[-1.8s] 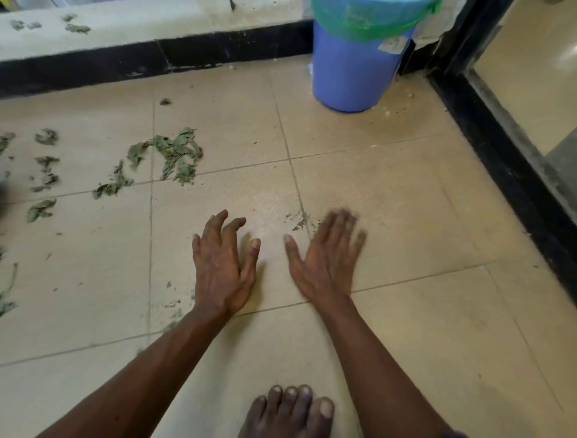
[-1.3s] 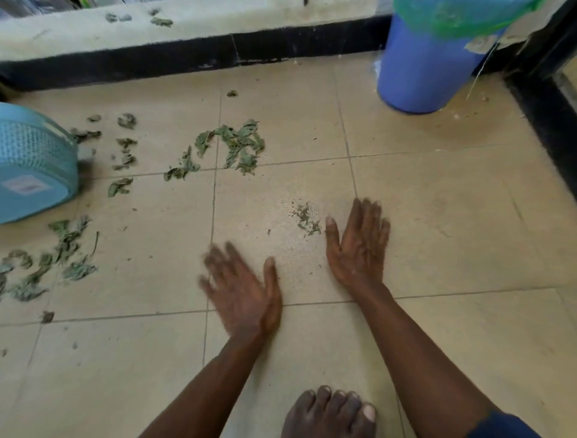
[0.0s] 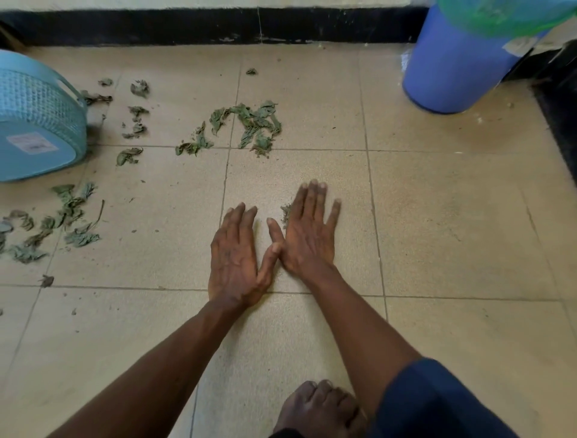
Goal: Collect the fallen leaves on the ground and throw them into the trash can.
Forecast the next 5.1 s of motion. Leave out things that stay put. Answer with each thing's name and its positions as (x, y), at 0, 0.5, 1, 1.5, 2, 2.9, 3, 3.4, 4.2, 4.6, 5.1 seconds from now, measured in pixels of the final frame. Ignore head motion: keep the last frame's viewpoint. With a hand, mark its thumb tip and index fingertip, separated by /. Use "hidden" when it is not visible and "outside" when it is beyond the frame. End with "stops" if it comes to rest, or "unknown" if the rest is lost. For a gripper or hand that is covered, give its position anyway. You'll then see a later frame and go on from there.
pinch of leaf crumbs: (288, 214) (289, 221) (304, 222) (367, 175) (362, 185) (367, 179) (372, 179) (387, 163) (437, 89) outside hidden
small heap of leaf crumbs: hidden hidden (289, 219) (300, 210) (309, 201) (308, 189) (307, 187) hidden hidden hidden hidden
left hand: (274, 241)/(250, 208) (277, 243)/(251, 210) (277, 245)/(254, 212) (346, 208)/(314, 165) (331, 210)/(291, 166) (324, 198)/(280, 190) (327, 190)/(286, 193) (307, 174)/(291, 187) (419, 49)/(412, 90) outside outside
right hand: (272, 217)/(308, 186) (294, 261)/(281, 233) (319, 233)/(310, 226) (364, 184)/(366, 172) (359, 193)/(360, 185) (363, 188)/(366, 179) (366, 187)/(370, 177) (382, 173)/(386, 162) (431, 98)/(439, 87) outside outside

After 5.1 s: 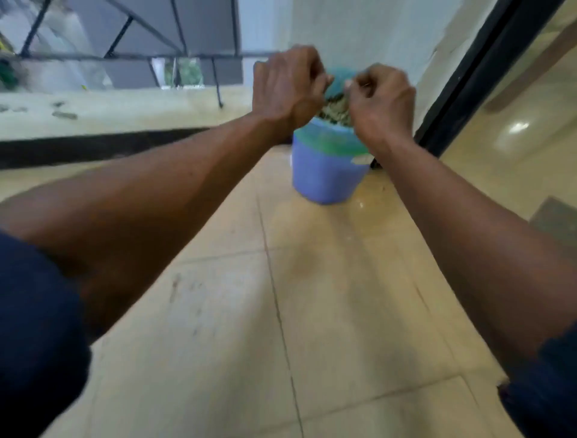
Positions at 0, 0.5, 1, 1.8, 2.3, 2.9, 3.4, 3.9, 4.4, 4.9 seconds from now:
left hand: (325, 77)/(315, 76) (179, 375)/(169, 321) outside outside outside outside outside outside outside outside
right hand: (354, 84)/(352, 87) (207, 336)/(253, 298) (3, 363)/(49, 305) outside outside outside outside outside/(174, 406) outside outside

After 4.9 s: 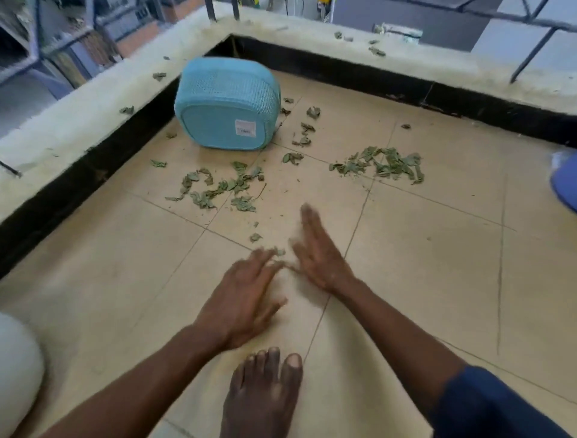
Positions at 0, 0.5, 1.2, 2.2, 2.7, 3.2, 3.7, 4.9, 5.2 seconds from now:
bunch of wilted leaves: (221, 188) (221, 188) (242, 189) (240, 194) (271, 178) (265, 186) (262, 205) (282, 156) (379, 55)
left hand: (286, 296)/(281, 258) (259, 235)/(252, 196) (245, 184)/(242, 162) (227, 195)/(197, 178) (256, 165)/(249, 158) (262, 165)/(250, 157) (251, 169)/(242, 160) (284, 143)/(279, 159) (393, 33)/(386, 66)
right hand: (291, 238)/(305, 207) (301, 234)/(296, 209) (257, 189)/(268, 174) (265, 186)/(272, 171) (284, 161)/(295, 148) (268, 178)/(267, 163) (257, 191)/(254, 175) (301, 141)/(297, 160) (395, 51)/(375, 58)

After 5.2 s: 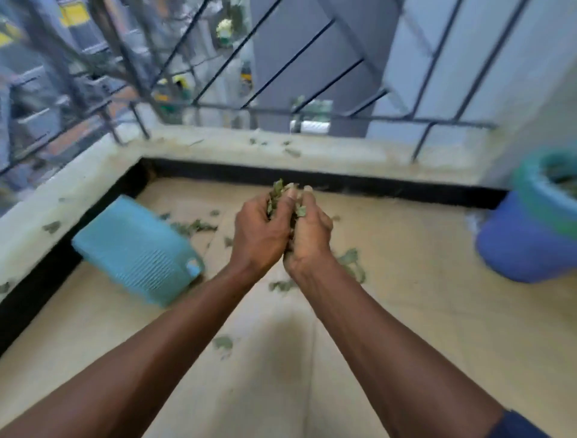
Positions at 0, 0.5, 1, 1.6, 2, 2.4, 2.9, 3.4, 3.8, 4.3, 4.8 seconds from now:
bunch of wilted leaves: (285, 199) outside outside hidden hidden hidden hidden hidden hidden hidden hidden
pile of green leaves: (347, 266) (347, 266) (347, 266) (347, 266) (347, 266) (347, 266) (304, 275) (299, 271) (306, 275) (290, 276) (299, 271)
left hand: (291, 188)/(294, 212) outside outside outside (355, 260)/(343, 248) (305, 273)/(284, 257) (303, 270)/(281, 256) (300, 268)/(280, 251) (203, 341)/(164, 360) (260, 290)/(232, 284) (280, 243)/(261, 231)
right hand: (300, 190)/(282, 201) outside outside outside (374, 233)/(382, 214) (399, 271)/(438, 268) (378, 233)/(408, 222) (306, 267)/(305, 239) (320, 283)/(344, 263) (289, 281)/(302, 257) (315, 279)/(329, 257)

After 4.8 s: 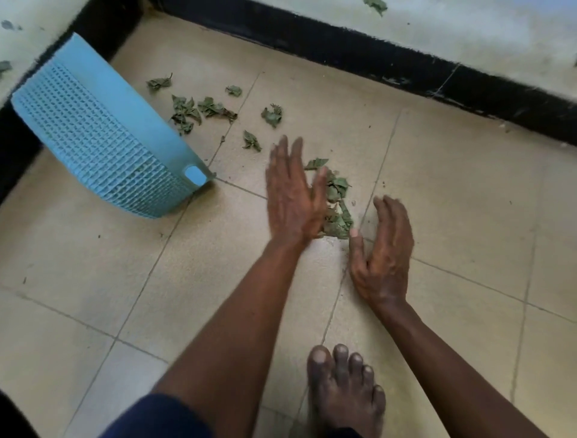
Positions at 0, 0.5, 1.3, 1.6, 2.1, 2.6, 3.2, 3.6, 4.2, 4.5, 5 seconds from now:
pile of green leaves: (334, 203) (298, 180) (284, 178) (288, 171) (325, 158) (396, 195) (416, 216) (411, 213) (432, 225) (461, 221) outside
narrow green leaf: hidden hidden hidden hidden hidden (354, 206) (340, 175) hidden hidden hidden hidden
left hand: (320, 166)/(296, 140) (275, 161)/(249, 145) (272, 153)/(239, 140) (268, 155)/(240, 142) (301, 163)/(263, 141) (351, 179)/(327, 153) (358, 174)/(326, 162) (339, 142)/(318, 150) (321, 132)/(305, 152) (404, 128)/(402, 161) outside
right hand: (357, 228)/(384, 199) (279, 180)/(307, 132) (269, 171)/(257, 156) (275, 187)/(269, 154) (312, 121)/(315, 148) (407, 157)/(407, 174) (431, 178)/(433, 195) (425, 174)/(428, 191) (458, 188)/(461, 206) (499, 186)/(502, 203) outside

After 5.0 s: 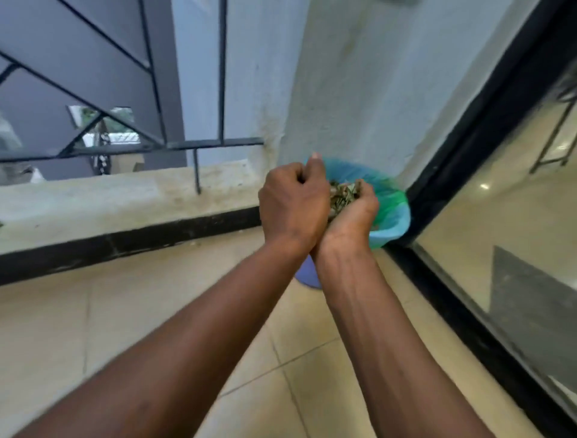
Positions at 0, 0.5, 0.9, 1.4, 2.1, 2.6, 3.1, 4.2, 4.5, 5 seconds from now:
pile of green leaves: (341, 197) (371, 205) hidden hidden hidden hidden hidden hidden hidden hidden
left hand: (312, 154)/(314, 199) (346, 154)/(338, 164) (291, 179)/(286, 166) outside unknown
right hand: (352, 180)/(327, 167) (384, 174)/(376, 180) (334, 171)/(332, 172) outside unknown

